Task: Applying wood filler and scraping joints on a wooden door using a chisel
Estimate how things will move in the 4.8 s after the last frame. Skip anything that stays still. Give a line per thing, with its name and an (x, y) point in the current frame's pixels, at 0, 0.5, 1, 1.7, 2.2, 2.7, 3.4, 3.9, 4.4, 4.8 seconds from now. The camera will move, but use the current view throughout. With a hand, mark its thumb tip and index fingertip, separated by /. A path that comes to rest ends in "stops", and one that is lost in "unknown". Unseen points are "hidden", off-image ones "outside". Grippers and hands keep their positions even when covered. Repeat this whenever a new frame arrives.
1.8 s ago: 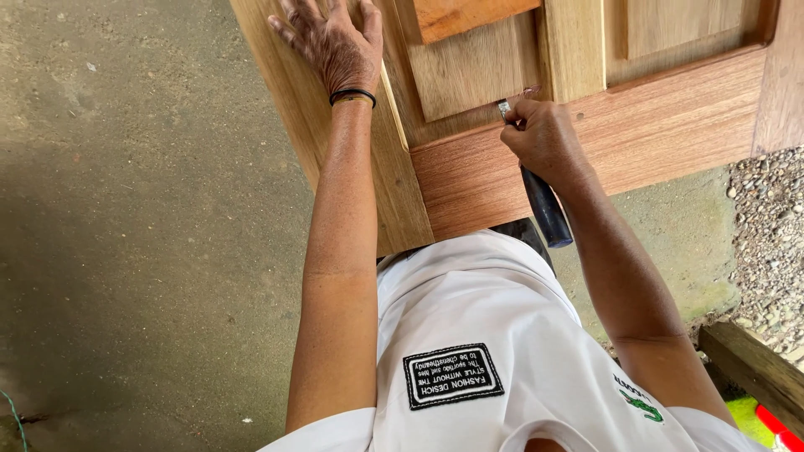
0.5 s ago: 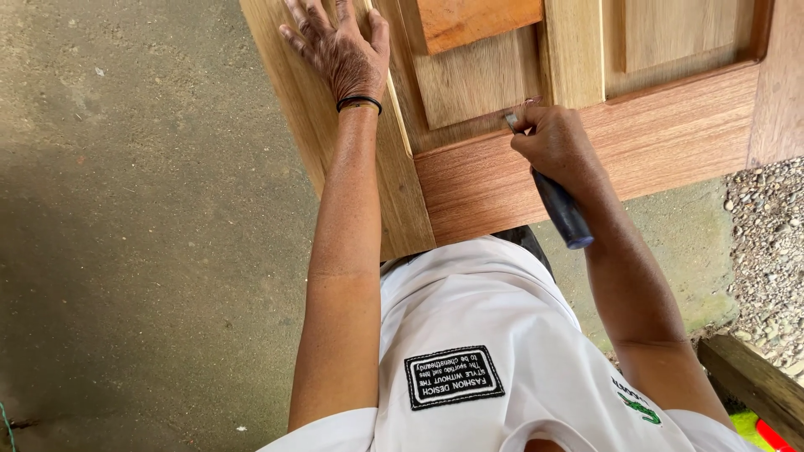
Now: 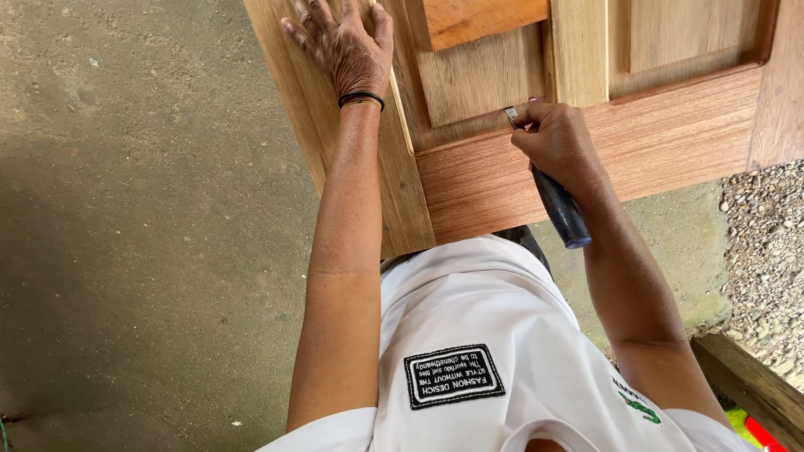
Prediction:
chisel with dark blue handle: (544, 178) (555, 181) (553, 176) (553, 179) (563, 174) (567, 171) (573, 167) (577, 162) (579, 167) (583, 168)
right hand: (523, 133)/(514, 128) (535, 136)/(525, 131) (534, 131)/(524, 125) (534, 134)/(526, 127) (543, 128)/(530, 122) (543, 128)/(530, 120) (547, 123)/(537, 119) (549, 121)/(536, 117) (548, 128)/(537, 126) (557, 124)/(546, 119)

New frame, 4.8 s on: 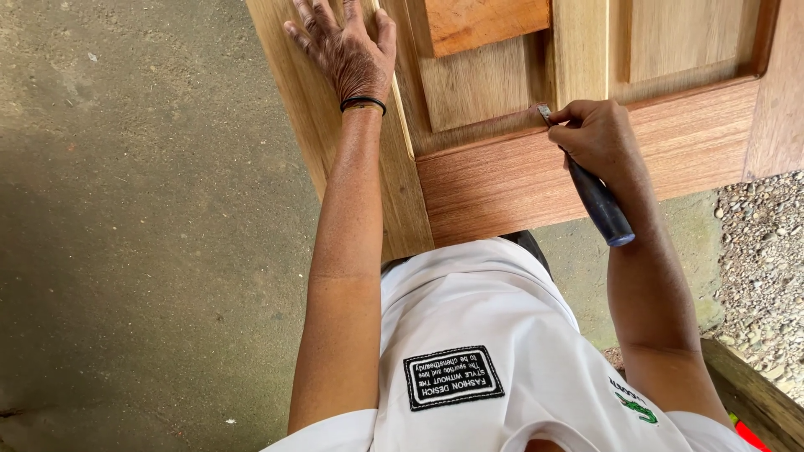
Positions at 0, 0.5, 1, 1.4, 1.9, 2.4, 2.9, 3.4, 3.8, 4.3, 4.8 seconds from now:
chisel with dark blue handle: (582, 176) (574, 176) (592, 174) (580, 172) (581, 175) (571, 185) (545, 192) (557, 184) (563, 109) (545, 128) (620, 155)
square wooden board with pink filler: (487, 20) (487, 20) (487, 20) (487, 20) (487, 20) (487, 20) (487, 20) outside (464, 2) (471, 31) (481, 74)
left hand: (378, 15)/outside (378, 13)/outside (376, 14)/outside (378, 12)/outside (378, 12)/outside (377, 12)/outside (413, 3)/outside outside (444, 27)/outside outside/(400, 11) (429, 23)/(438, 41)
right hand: (557, 132)/(546, 127) (553, 132)/(543, 129) (557, 137)/(548, 133) (555, 128)/(546, 125) (563, 130)/(555, 125) (558, 137)/(551, 132) (535, 158)/(536, 133) (558, 141)/(562, 119) (570, 51)/(560, 40) (550, 73)/(544, 65) (618, 113)/(610, 101)

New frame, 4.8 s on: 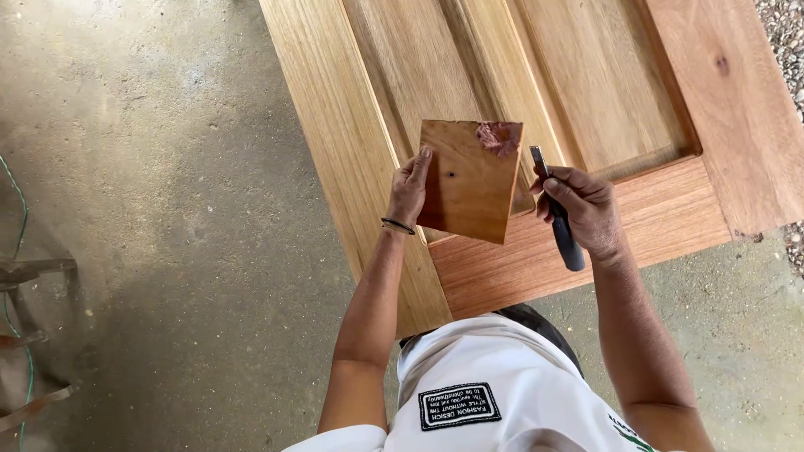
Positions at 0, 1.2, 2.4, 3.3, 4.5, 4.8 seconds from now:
chisel with dark blue handle: (557, 210) (604, 190) (610, 181) (522, 203) (483, 246) (451, 262)
square wooden board with pink filler: (467, 178) (471, 185) (449, 172) (403, 210) (400, 236) (351, 197)
left hand: (425, 152)/(433, 162) (426, 149)/(431, 171) (400, 142)/(391, 169) (377, 172)/(379, 196) (372, 194)/(380, 209) (324, 168)/(330, 188)
right hand: (544, 181)/(537, 175) (560, 180)/(562, 171) (578, 174)/(576, 171) (498, 188)/(496, 181) (455, 233)/(457, 219) (433, 250)/(435, 238)

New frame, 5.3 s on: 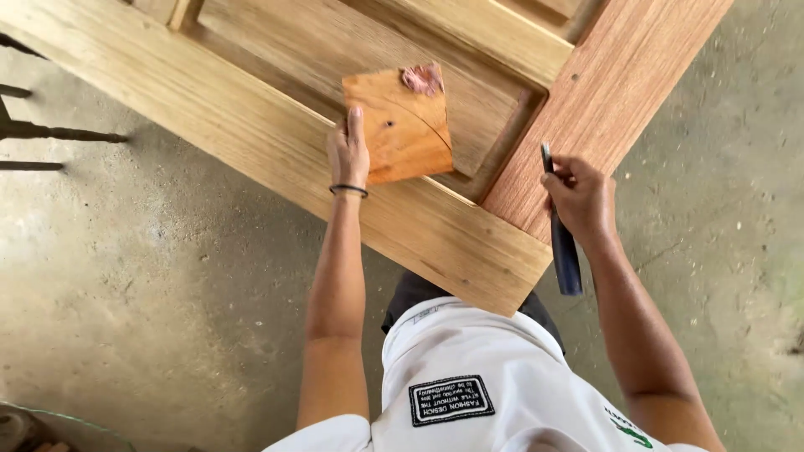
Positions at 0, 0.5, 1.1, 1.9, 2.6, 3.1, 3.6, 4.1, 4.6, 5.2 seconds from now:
chisel with dark blue handle: (559, 221) (518, 158) (493, 135) (490, 131) (488, 131) (493, 135) (492, 134) (492, 134) (494, 134) (521, 120)
square wooden board with pink filler: (398, 123) (367, 61) stops
left hand: (357, 110)/(365, 123) (319, 22)/(325, 54) outside outside stops
right hand: (545, 177)/(550, 162) (521, 115)/(528, 104) (503, 96)/(511, 85) (503, 93)/(510, 83) (502, 90)/(510, 82) (504, 94)/(511, 84) (504, 94)/(512, 85) (505, 95)/(514, 85) (505, 95)/(513, 84) (512, 83)/(506, 83)

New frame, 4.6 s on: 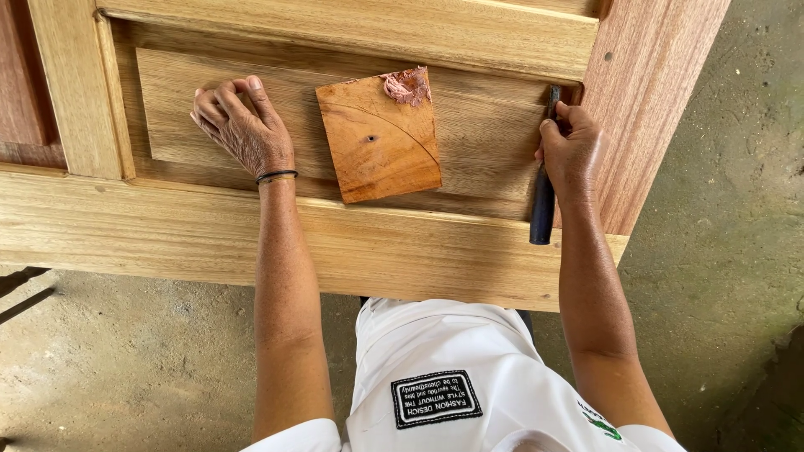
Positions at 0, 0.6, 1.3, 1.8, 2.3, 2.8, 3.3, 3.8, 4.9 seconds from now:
chisel with dark blue handle: (546, 166) (587, 158) (594, 161) (598, 160) (633, 103) (667, 96) (641, 120) (624, 139) (617, 165)
right hand: (547, 120)/(549, 103) (561, 117)/(554, 118) (560, 125)/(554, 122) (562, 125)/(555, 126) (585, 115)/(567, 109) (588, 98)/(606, 107) (592, 95)/(592, 105) (586, 105)/(589, 119) (585, 126)/(575, 132)

